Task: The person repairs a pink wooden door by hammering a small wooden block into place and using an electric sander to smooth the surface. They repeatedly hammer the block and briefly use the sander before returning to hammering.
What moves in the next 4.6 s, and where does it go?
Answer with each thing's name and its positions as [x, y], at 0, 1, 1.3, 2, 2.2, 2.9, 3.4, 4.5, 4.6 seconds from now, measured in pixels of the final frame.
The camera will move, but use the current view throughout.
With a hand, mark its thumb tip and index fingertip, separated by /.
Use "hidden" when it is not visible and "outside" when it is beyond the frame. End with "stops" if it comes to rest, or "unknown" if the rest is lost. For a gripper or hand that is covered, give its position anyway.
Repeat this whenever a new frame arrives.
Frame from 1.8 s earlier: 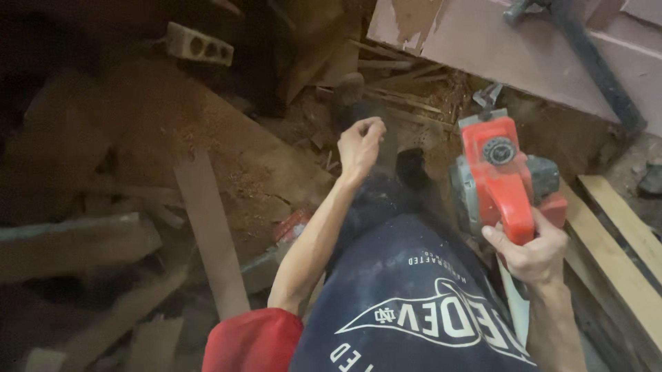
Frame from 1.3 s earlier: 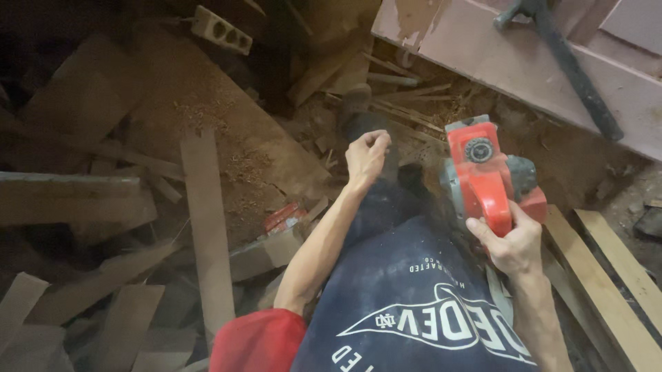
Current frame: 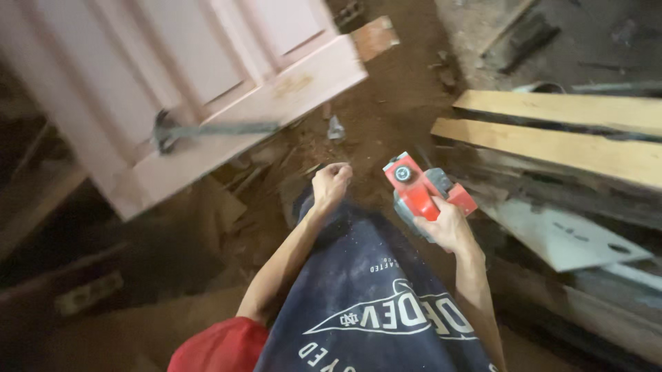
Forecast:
red electric planer: [424, 193] [583, 102] [566, 60] outside outside outside hidden hidden hidden
claw hammer with dark handle: [207, 130] [207, 130] [207, 130] [207, 130] [207, 130] [207, 130] [207, 130] [199, 162] [188, 163]
left hand: [347, 169]/[347, 168] [520, 82]/[513, 86] [515, 73]/[509, 80] [563, 29]/[556, 38] [582, 25]/[579, 30] [547, 80]/[533, 77] [347, 238]/[346, 232] [172, 178]/[170, 192] [169, 181]/[166, 193]
right hand: [417, 220]/[424, 207] [568, 129]/[577, 114] [556, 88]/[561, 74] [590, 13]/outside outside [534, 28]/[527, 29] [353, 199]/[350, 191] [208, 165]/[207, 155] [196, 169]/[192, 156]

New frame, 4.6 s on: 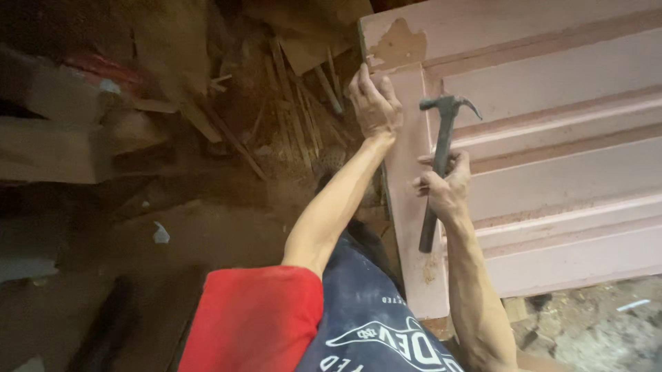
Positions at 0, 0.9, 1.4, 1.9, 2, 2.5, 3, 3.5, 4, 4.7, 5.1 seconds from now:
claw hammer with dark handle: [441, 160] [411, 89] [421, 64] [440, 76] [449, 69] [442, 69] [433, 87] [427, 111] [458, 164] [417, 194] [417, 194]
left hand: [385, 79]/[361, 64] [379, 82]/[363, 68] [381, 81]/[362, 66] [378, 78]/[361, 65] [378, 79]/[360, 66] [378, 82]/[361, 69] [378, 81]/[361, 68] [378, 83]/[361, 69] [383, 88]/[370, 74] [438, 267]/[440, 255] [501, 367]/[503, 357]
right hand: [426, 166]/[439, 153] [413, 102]/[416, 77] [425, 77]/[433, 47] [436, 78]/[450, 48] [443, 83]/[459, 53] [438, 82]/[454, 51] [428, 98]/[440, 69] [426, 115]/[438, 91] [469, 191]/[480, 184] [481, 362]/[489, 360] outside

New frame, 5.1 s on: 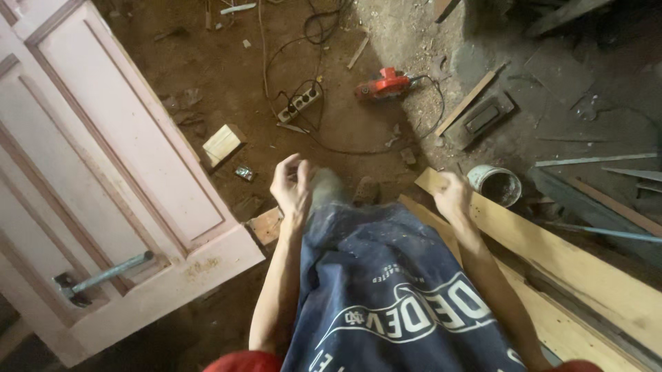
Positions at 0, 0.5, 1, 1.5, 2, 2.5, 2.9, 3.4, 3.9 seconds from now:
small metal nail: hidden hidden hidden [461, 22] [436, 63] [400, 122] [357, 193] [254, 329] [206, 319]
left hand: [304, 163]/[296, 156] [388, 120]/[373, 106] [427, 75]/[419, 72] [414, 77]/[408, 78] [442, 80]/[439, 66] [407, 92]/[403, 88] [363, 203]/[359, 196] [256, 332]/[257, 327] [201, 323]/[203, 319]
right hand: [438, 188]/[441, 176] [467, 150]/[466, 149] [458, 59]/[459, 59] [465, 29]/[468, 20] [454, 84]/[450, 83] [403, 77]/[400, 79] [361, 160]/[359, 160] [276, 284]/[277, 276] [179, 285]/[182, 279]

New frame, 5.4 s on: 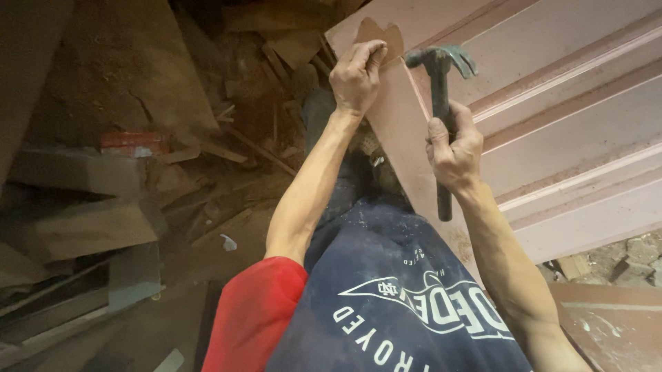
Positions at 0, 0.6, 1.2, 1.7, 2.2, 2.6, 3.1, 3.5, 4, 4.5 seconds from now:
claw hammer with dark handle: [441, 119] [427, 93] [430, 102] [420, 97] [435, 113] [424, 102] [433, 96] [419, 107] [454, 91] [422, 108]
left hand: [385, 48]/[380, 44] [380, 45]/[381, 41] [379, 45]/[379, 43] [365, 40]/[361, 35] [380, 45]/[378, 42] [380, 46]/[379, 44] [381, 48]/[380, 45] stops
right hand: [432, 121]/[437, 105] [419, 102]/[428, 74] [424, 105]/[441, 73] [415, 104]/[423, 77] [431, 106]/[443, 76] [418, 111]/[430, 82] [430, 113]/[446, 84] [417, 113]/[427, 84] [440, 115]/[456, 91] [418, 112]/[427, 86]

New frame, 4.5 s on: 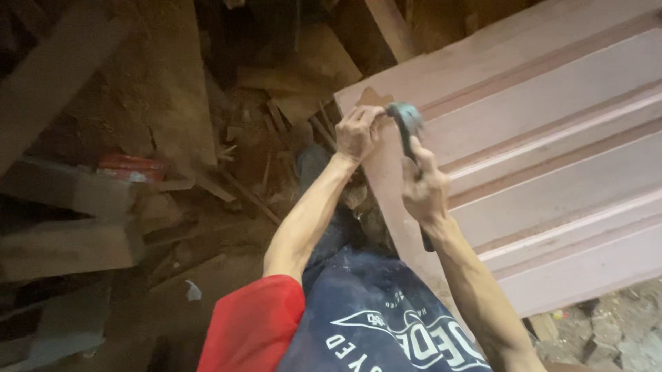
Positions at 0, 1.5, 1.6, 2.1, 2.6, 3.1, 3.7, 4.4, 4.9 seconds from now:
claw hammer with dark handle: [414, 160] [433, 153] [410, 158] [419, 168] [423, 178] [423, 177] [422, 180] [389, 149] [411, 150]
left hand: [380, 114]/[382, 109] [381, 112]/[381, 110] [380, 111]/[382, 109] [383, 110]/[380, 107] [377, 82]/[373, 80] [362, 102]/[356, 96] [364, 102]/[360, 98] [362, 109]/[364, 104] [366, 109]/[365, 106]
right hand: [410, 163]/[419, 143] [424, 163]/[440, 143] [408, 160]/[419, 139] [414, 158]/[424, 139] [418, 170]/[428, 153] [421, 172]/[432, 155] [418, 173]/[429, 156] [390, 157]/[396, 137] [401, 156]/[412, 138]

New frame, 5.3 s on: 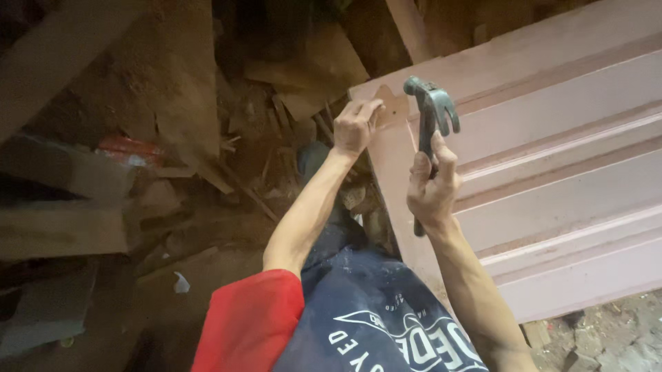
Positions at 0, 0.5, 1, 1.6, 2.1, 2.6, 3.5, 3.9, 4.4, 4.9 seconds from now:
claw hammer with dark handle: [426, 143] [417, 145] [416, 154] [410, 155] [394, 146] [418, 151] [417, 151] [411, 141] [418, 148] [417, 152]
left hand: [382, 109]/[379, 103] [378, 111]/[374, 103] [376, 111]/[374, 107] [364, 94]/[350, 90] [362, 95]/[363, 93] [365, 95]/[357, 91] [375, 107]/[374, 106] stops
right hand: [417, 157]/[428, 139] [411, 153]/[421, 134] [408, 151]/[417, 130] [402, 150]/[412, 128] [403, 150]/[406, 132] [415, 147]/[424, 129] [406, 155]/[420, 134] [400, 155]/[409, 134] [407, 148]/[416, 129] [408, 150]/[416, 130]

